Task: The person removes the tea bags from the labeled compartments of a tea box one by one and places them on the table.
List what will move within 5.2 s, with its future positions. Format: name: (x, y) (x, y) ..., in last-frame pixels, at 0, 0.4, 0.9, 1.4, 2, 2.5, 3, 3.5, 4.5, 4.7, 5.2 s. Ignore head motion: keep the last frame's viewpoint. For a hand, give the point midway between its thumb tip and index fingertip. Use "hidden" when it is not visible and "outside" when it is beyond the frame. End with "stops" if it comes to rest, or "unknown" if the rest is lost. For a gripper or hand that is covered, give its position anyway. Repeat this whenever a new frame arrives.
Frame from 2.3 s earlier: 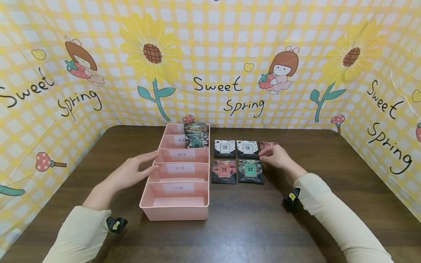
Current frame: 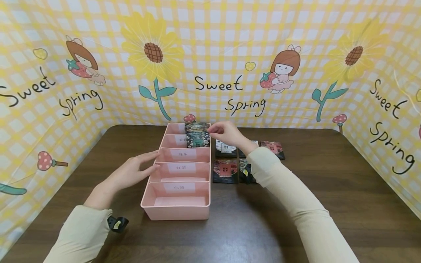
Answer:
teal and black tea bag: (198, 140) (198, 140) (198, 140) (198, 140) (197, 138) (196, 136) (196, 135) (196, 133) (213, 133) (216, 135) (221, 137)
right hand: (202, 133) (201, 133) (200, 134) (198, 137) (199, 133) (198, 129) (199, 127) (201, 124) (218, 124) (221, 126) (226, 127)

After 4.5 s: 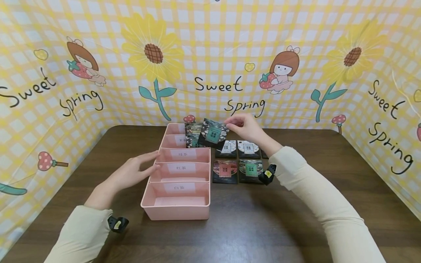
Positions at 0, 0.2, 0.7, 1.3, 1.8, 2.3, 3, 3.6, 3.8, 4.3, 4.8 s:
teal and black tea bag: (213, 134) (216, 135) (221, 137) (228, 139) (234, 141) (238, 143) (253, 147) (268, 154) (271, 156) (278, 162) (278, 168)
right hand: (218, 125) (220, 126) (225, 128) (233, 130) (239, 132) (243, 134) (257, 138) (272, 145) (275, 147) (280, 152) (280, 156)

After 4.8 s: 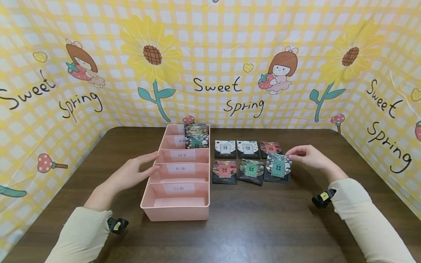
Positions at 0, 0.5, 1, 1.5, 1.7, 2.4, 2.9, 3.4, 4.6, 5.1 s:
right hand: (279, 156) (277, 160) (275, 162) (274, 162) (274, 161) (268, 150) (254, 146) (240, 139) (215, 132) (206, 133)

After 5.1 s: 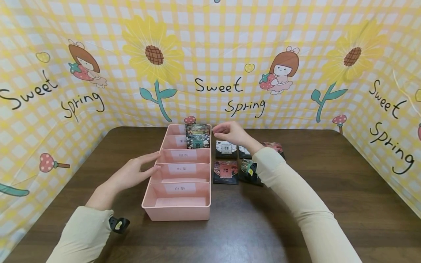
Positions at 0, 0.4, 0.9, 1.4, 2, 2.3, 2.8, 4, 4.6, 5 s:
teal and black tea bag: (198, 142) (198, 142) (198, 142) (198, 141) (199, 141) (199, 139) (199, 136) (205, 130) (213, 135) (218, 136)
right hand: (207, 133) (202, 133) (200, 133) (199, 135) (198, 136) (198, 134) (199, 128) (207, 122) (215, 126) (219, 127)

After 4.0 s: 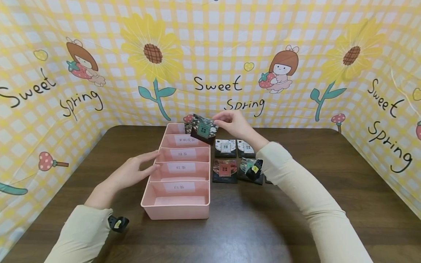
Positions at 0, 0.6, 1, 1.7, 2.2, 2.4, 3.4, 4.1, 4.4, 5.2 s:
teal and black tea bag: (204, 129) (212, 134) (217, 135) (222, 140) (225, 145) (226, 147) (230, 165) (230, 183) (229, 190) (226, 195)
right hand: (206, 121) (215, 125) (219, 126) (226, 132) (229, 137) (230, 139) (234, 156) (232, 171) (231, 178) (227, 179)

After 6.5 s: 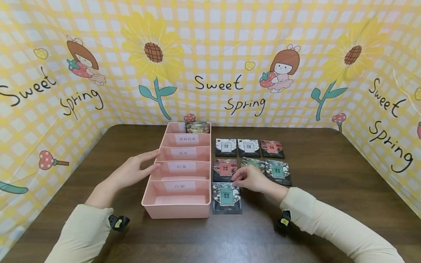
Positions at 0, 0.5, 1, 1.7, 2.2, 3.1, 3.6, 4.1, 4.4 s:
right hand: (226, 182) (226, 180) (226, 172) (224, 159) (221, 148) (211, 130) (204, 127) (202, 124) (201, 124)

